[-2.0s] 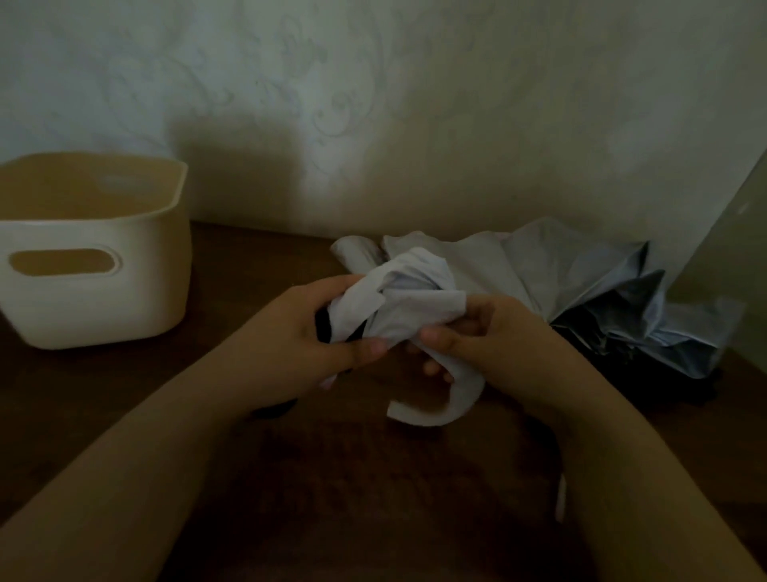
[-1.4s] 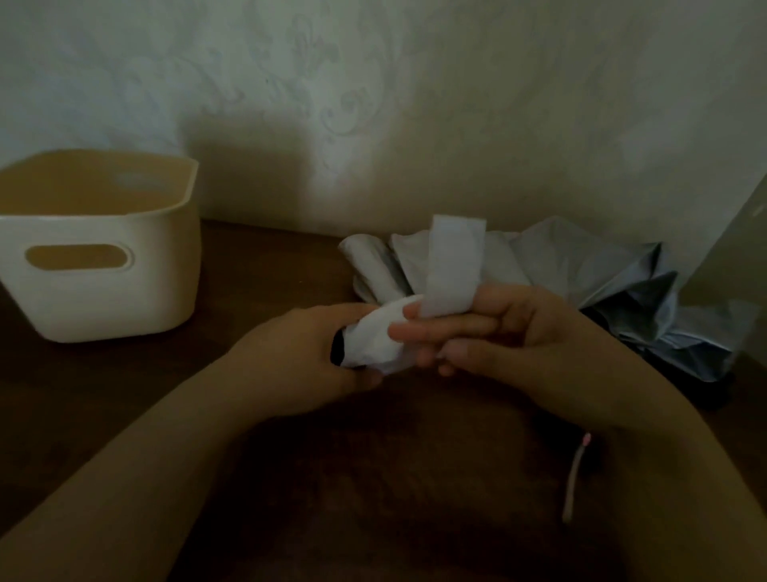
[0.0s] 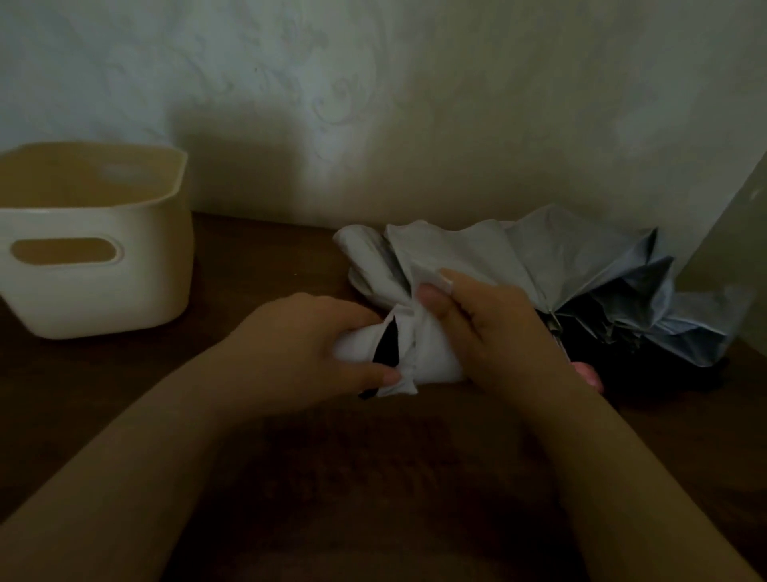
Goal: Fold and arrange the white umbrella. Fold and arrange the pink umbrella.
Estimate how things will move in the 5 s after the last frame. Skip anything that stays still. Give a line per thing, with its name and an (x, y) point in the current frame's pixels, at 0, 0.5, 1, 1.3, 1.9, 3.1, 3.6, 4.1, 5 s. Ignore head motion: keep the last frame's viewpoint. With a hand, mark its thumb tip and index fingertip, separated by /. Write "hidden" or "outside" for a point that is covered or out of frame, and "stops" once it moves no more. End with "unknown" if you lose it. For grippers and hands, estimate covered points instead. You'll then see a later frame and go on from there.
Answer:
white folding umbrella with black handle: (389, 348) (409, 328) (361, 310) (365, 318) (388, 331) (296, 288) (289, 317) stops
pink umbrella with silver lining and pink handle: (545, 274) (545, 274) (545, 274) (545, 274) (545, 274) (543, 275) (523, 112) (478, 185) (400, 241)
left hand: (410, 379)/(392, 339) (420, 369)/(406, 283) (385, 338)/(387, 268) (400, 343)/(396, 255) (400, 372)/(390, 304) (316, 312)/(293, 269) (350, 266)/(340, 232) (393, 232)/(411, 228) (390, 302)/(413, 300)
right hand: (412, 288)/(448, 320) (425, 290)/(427, 309) (413, 320)/(407, 319) (422, 300)/(407, 305) (405, 295)/(447, 301) (541, 327)/(555, 348) (482, 247)/(477, 256) (431, 285)/(430, 295) (433, 276)/(433, 296)

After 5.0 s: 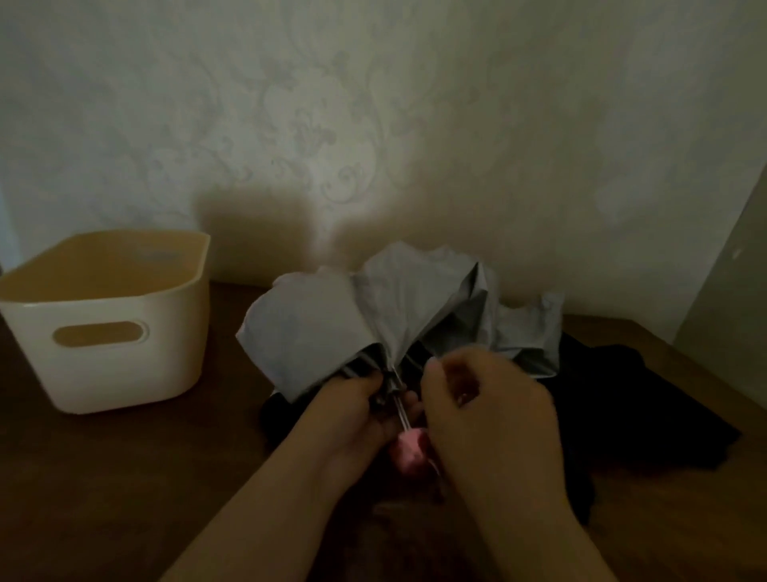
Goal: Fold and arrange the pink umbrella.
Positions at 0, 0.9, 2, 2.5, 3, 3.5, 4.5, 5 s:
pink umbrella with silver lining and pink handle: (393, 322) (401, 330) (397, 344) (396, 342) (400, 350) (453, 328) (525, 278) (517, 264)
left hand: (389, 372)/(410, 368) (393, 374)/(401, 373) (391, 384)/(421, 391) (398, 381)/(423, 387) (405, 404)/(412, 406) (453, 400)/(450, 401) (480, 428)/(474, 424) (478, 416)/(478, 403)
right hand: (423, 354)/(426, 371) (441, 369)/(448, 353) (405, 404)/(397, 377) (406, 400)/(393, 359) (430, 331)/(417, 318) (430, 353)/(426, 399) (460, 347)/(468, 318) (444, 353)/(454, 325)

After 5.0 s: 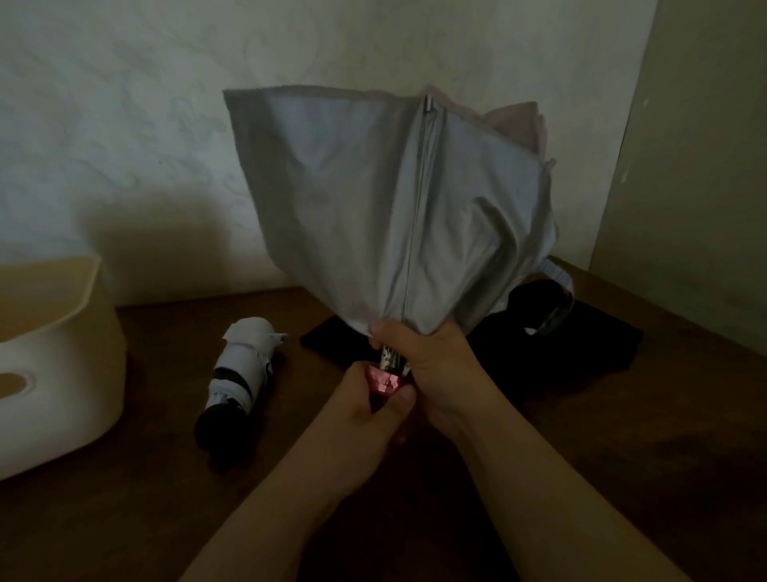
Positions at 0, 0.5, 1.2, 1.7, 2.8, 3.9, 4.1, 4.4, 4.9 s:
pink umbrella with silver lining and pink handle: (413, 222) (403, 244) (334, 327) (333, 335) (317, 294) (345, 302) (351, 301) (320, 289) (337, 301)
left hand: (409, 376)/(407, 364) (395, 370)/(399, 352) (338, 364)/(353, 383) (348, 366)/(359, 387) (339, 343)/(345, 345) (367, 343)/(377, 366) (354, 342)/(368, 366) (319, 320)/(346, 336) (339, 336)/(353, 352)
right hand: (366, 324)/(373, 295) (356, 326)/(349, 318) (356, 336)/(372, 374) (432, 330)/(426, 314) (373, 304)/(383, 282) (331, 256)/(307, 231) (337, 216)/(328, 209) (407, 295)/(411, 295) (388, 358)/(402, 339)

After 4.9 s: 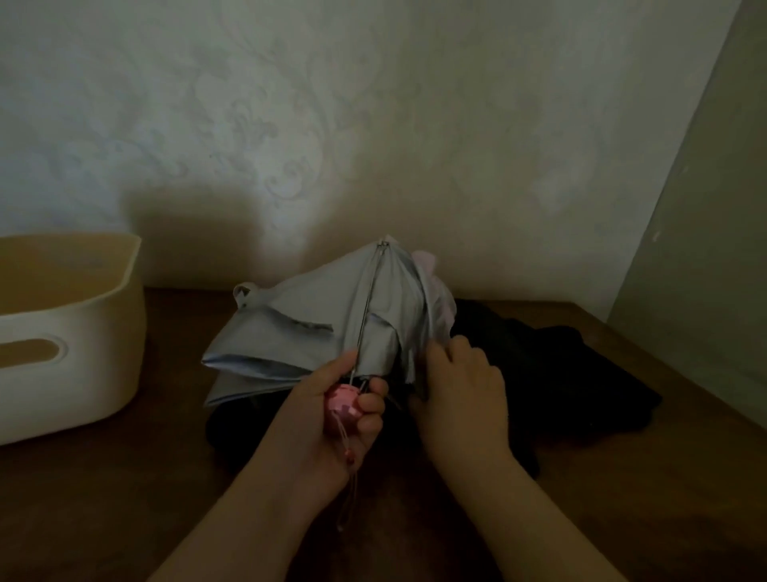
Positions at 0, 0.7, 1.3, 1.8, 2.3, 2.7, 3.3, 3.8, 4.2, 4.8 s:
pink umbrella with silver lining and pink handle: (366, 318) (346, 318) (333, 326) (333, 318) (337, 317) (351, 315) (347, 297) (334, 301) (347, 286) (344, 301)
left hand: (367, 354)/(377, 372) (346, 359)/(363, 367) (347, 353)/(359, 365) (344, 350)/(354, 362) (348, 350)/(359, 361) (356, 359)/(364, 369) (350, 351)/(358, 368) (344, 348)/(354, 362) (361, 362)/(380, 389) (339, 342)/(352, 355)
right hand: (404, 382)/(422, 366) (466, 326)/(464, 330) (473, 332)/(474, 318) (481, 323)/(474, 298) (479, 321)/(506, 301) (517, 301)/(500, 276) (475, 287)/(466, 296) (416, 295)/(415, 289) (281, 263)/(279, 261) (416, 260)/(399, 242)

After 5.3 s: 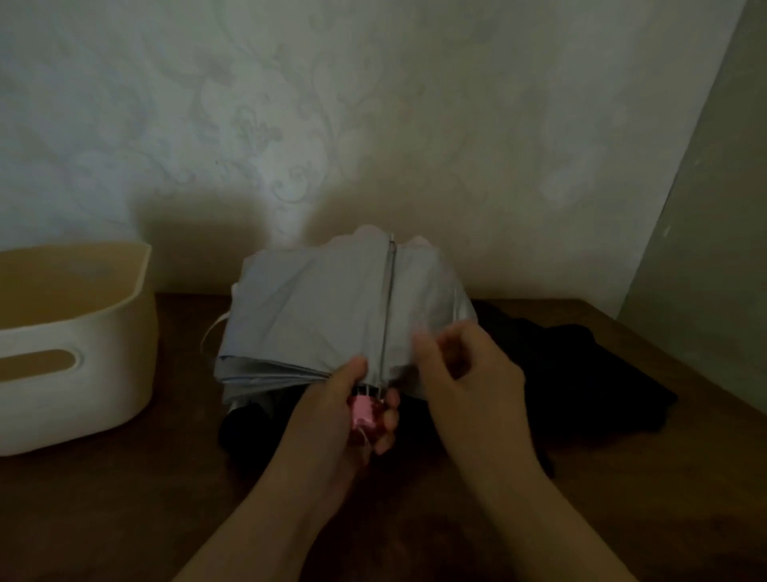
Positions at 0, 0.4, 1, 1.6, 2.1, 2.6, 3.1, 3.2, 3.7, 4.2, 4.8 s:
pink umbrella with silver lining and pink handle: (378, 314) (424, 321) (454, 321) (391, 287) (386, 324) (389, 317) (377, 291) (373, 289) (383, 316) (380, 326) (368, 316)
left hand: (369, 356)/(395, 373) (411, 375)/(444, 419) (429, 385)/(418, 337) (368, 343)/(380, 342) (371, 362)/(338, 325) (368, 358)/(348, 313) (347, 355)/(381, 368) (345, 352)/(377, 377) (364, 358)/(353, 345) (358, 349)/(250, 301) (353, 341)/(339, 318)
right hand: (414, 332)/(425, 355) (402, 350)/(397, 378) (406, 351)/(423, 351) (439, 349)/(458, 325) (402, 353)/(475, 293) (423, 333)/(451, 296) (304, 307)/(320, 244) (345, 330)/(322, 281) (378, 298)/(380, 262) (386, 291)/(390, 260) (452, 353)/(483, 290)

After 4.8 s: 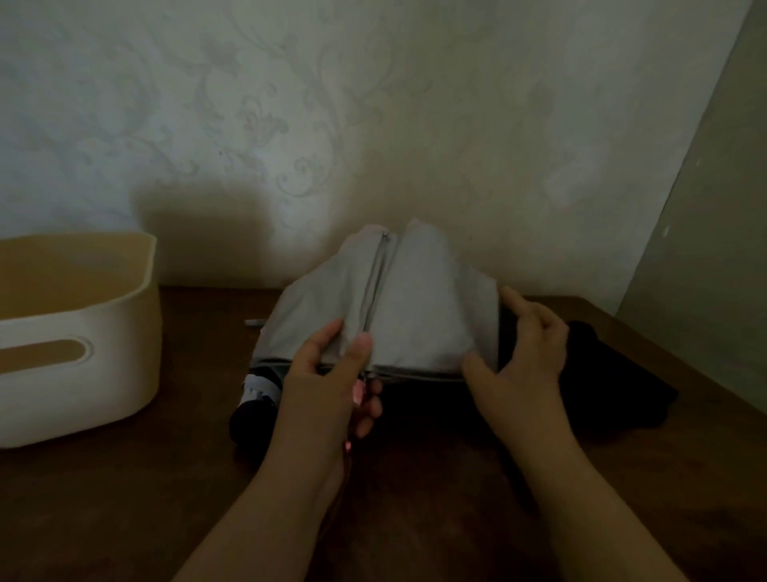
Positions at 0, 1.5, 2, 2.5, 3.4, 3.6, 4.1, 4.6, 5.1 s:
pink umbrella with silver lining and pink handle: (381, 310) (378, 295) (381, 297) (384, 281) (365, 290) (379, 292) (443, 300) (481, 316) (456, 296)
left hand: (367, 335)/(351, 312) (354, 340)/(344, 303) (365, 337)/(352, 300) (363, 361)/(390, 366) (325, 329)/(342, 302) (368, 328)/(360, 308) (417, 355)/(402, 321) (418, 358)/(411, 330) (419, 354)/(417, 328)
right hand: (464, 348)/(495, 286) (485, 323)/(502, 293) (399, 310)/(410, 295) (282, 290)/(284, 257) (418, 326)/(412, 316) (390, 346)/(385, 353) (402, 331)/(401, 355) (432, 348)/(448, 333) (439, 316)/(405, 327)

